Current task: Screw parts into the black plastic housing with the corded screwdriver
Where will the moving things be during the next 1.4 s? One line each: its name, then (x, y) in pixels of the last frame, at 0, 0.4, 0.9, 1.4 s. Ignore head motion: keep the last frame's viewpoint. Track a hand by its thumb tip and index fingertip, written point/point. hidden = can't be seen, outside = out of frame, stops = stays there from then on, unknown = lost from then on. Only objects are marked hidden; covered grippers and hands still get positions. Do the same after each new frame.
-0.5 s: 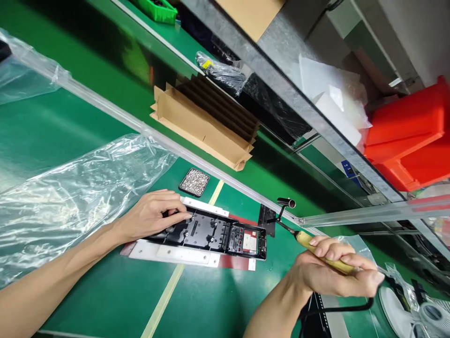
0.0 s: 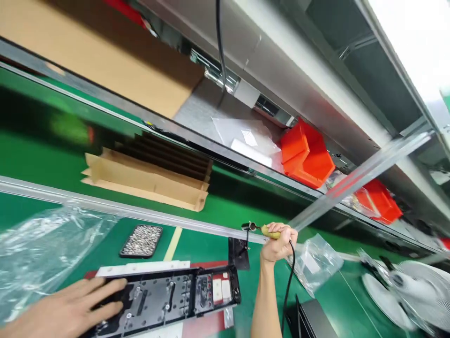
yellow-handled corded tool: (271, 232) (261, 229) (256, 230) (256, 230)
long black plastic housing: (158, 299) (166, 294) (85, 268) (49, 268)
left hand: (117, 295)/(122, 300) (119, 306)/(106, 310) outside/(11, 322) outside
right hand: (288, 228)/(280, 234) (271, 222)/(267, 219) unknown

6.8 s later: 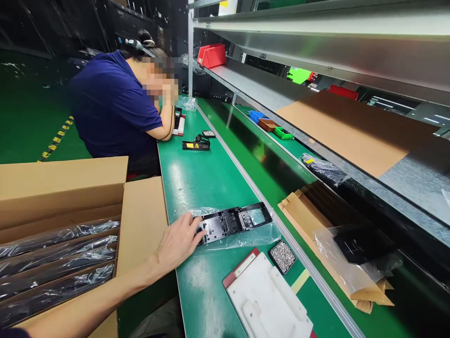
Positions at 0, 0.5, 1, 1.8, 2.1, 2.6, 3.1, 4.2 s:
long black plastic housing: (225, 223) (241, 255) (263, 297) (281, 330) stops

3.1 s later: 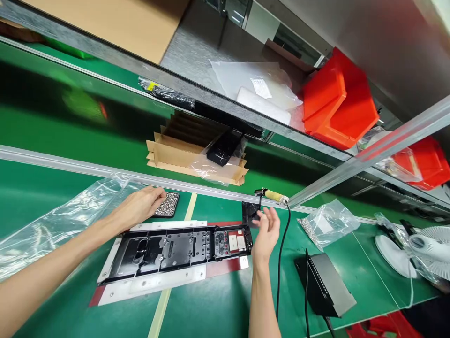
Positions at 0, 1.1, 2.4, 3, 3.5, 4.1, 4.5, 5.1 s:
yellow-handled corded tool: (273, 195) (290, 229) (203, 243) (200, 241) (204, 243) (202, 244) stops
left hand: (163, 197)/(161, 201) (180, 254)/(194, 252) (151, 254)/(160, 248) (140, 233)/(152, 226) (166, 203)/(168, 207) (168, 206)/(175, 207) (191, 229)/(191, 238) (190, 232)/(186, 243)
right hand: (265, 212)/(270, 207) (304, 226)/(307, 223) (209, 216)/(206, 242) (205, 215)/(202, 239) (207, 221)/(202, 243) stops

